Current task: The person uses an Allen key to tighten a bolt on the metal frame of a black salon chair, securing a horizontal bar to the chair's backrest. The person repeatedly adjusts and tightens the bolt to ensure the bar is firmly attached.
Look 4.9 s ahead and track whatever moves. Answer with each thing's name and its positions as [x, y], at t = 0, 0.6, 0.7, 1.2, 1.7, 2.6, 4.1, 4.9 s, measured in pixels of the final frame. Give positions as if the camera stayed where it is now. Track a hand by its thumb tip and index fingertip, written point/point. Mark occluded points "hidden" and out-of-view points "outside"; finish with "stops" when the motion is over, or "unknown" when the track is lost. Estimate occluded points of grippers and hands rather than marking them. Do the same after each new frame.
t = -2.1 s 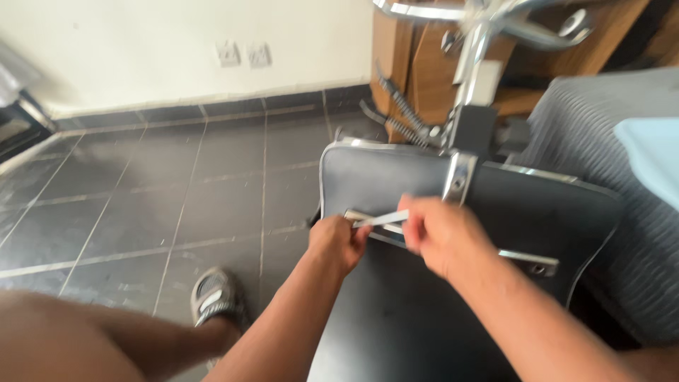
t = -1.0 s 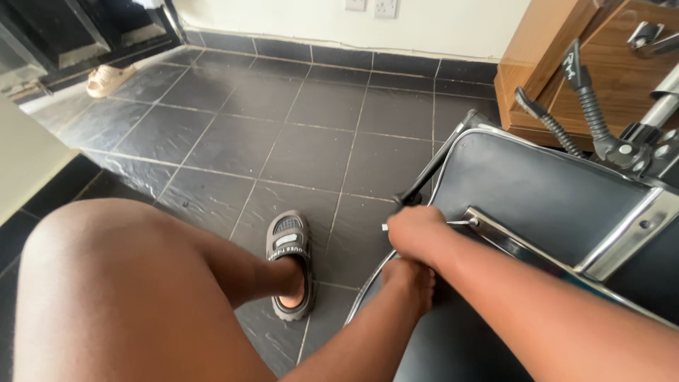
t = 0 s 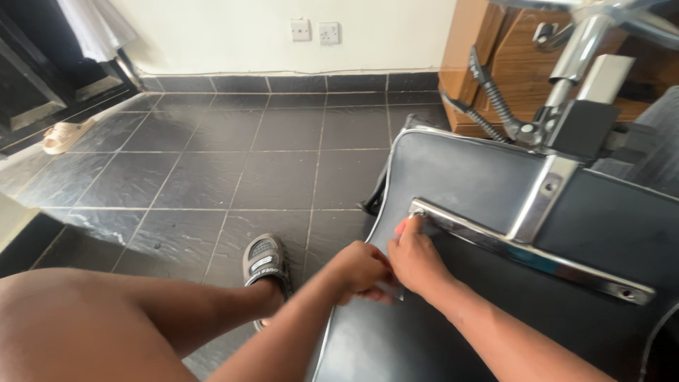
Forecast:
silver Allen key: [407, 258] [439, 237] [451, 230] [463, 227] [404, 177] [373, 220] [452, 228] [455, 190]
left hand: [393, 272]/[389, 277] [414, 208]/[412, 220] [412, 216]/[421, 217] [410, 215]/[420, 216] [409, 217]/[412, 223] [370, 230]/[356, 228] [412, 206]/[414, 212] [413, 218]/[414, 218]
right hand: [395, 239]/[406, 229] [438, 245]/[432, 228] [448, 235]/[439, 229] [458, 211]/[475, 218] [393, 185]/[405, 162] [378, 238]/[381, 208] [417, 255]/[430, 261] [418, 204]/[445, 186]

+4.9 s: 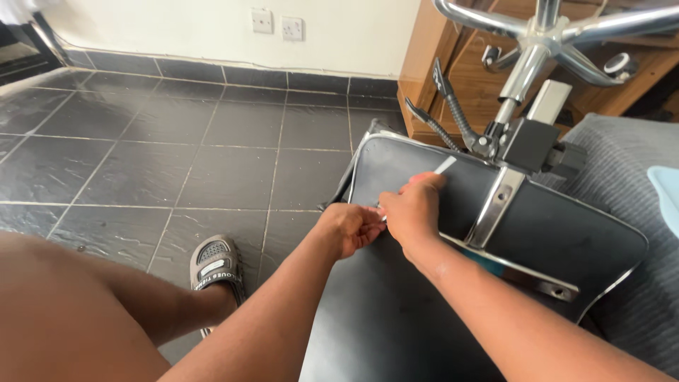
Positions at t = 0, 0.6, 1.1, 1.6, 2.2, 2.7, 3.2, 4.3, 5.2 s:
silver Allen key: [421, 186] [364, 166] [371, 186] [350, 236] [372, 251] [376, 245] [391, 245] [394, 157] [380, 203]
left hand: [380, 212]/[381, 212] [344, 177]/[319, 145] [371, 202]/[369, 159] [335, 257]/[323, 272] [382, 286]/[378, 315] [389, 277]/[370, 313] [403, 229]/[410, 258] [394, 150]/[393, 173] [397, 203]/[383, 211]
right hand: [387, 198]/[412, 182] [364, 191]/[376, 164] [397, 215]/[392, 202] [412, 215]/[405, 203] [433, 214]/[427, 202] [440, 247]/[435, 239] [457, 255]/[453, 260] [492, 218]/[480, 228] [481, 218]/[473, 228]

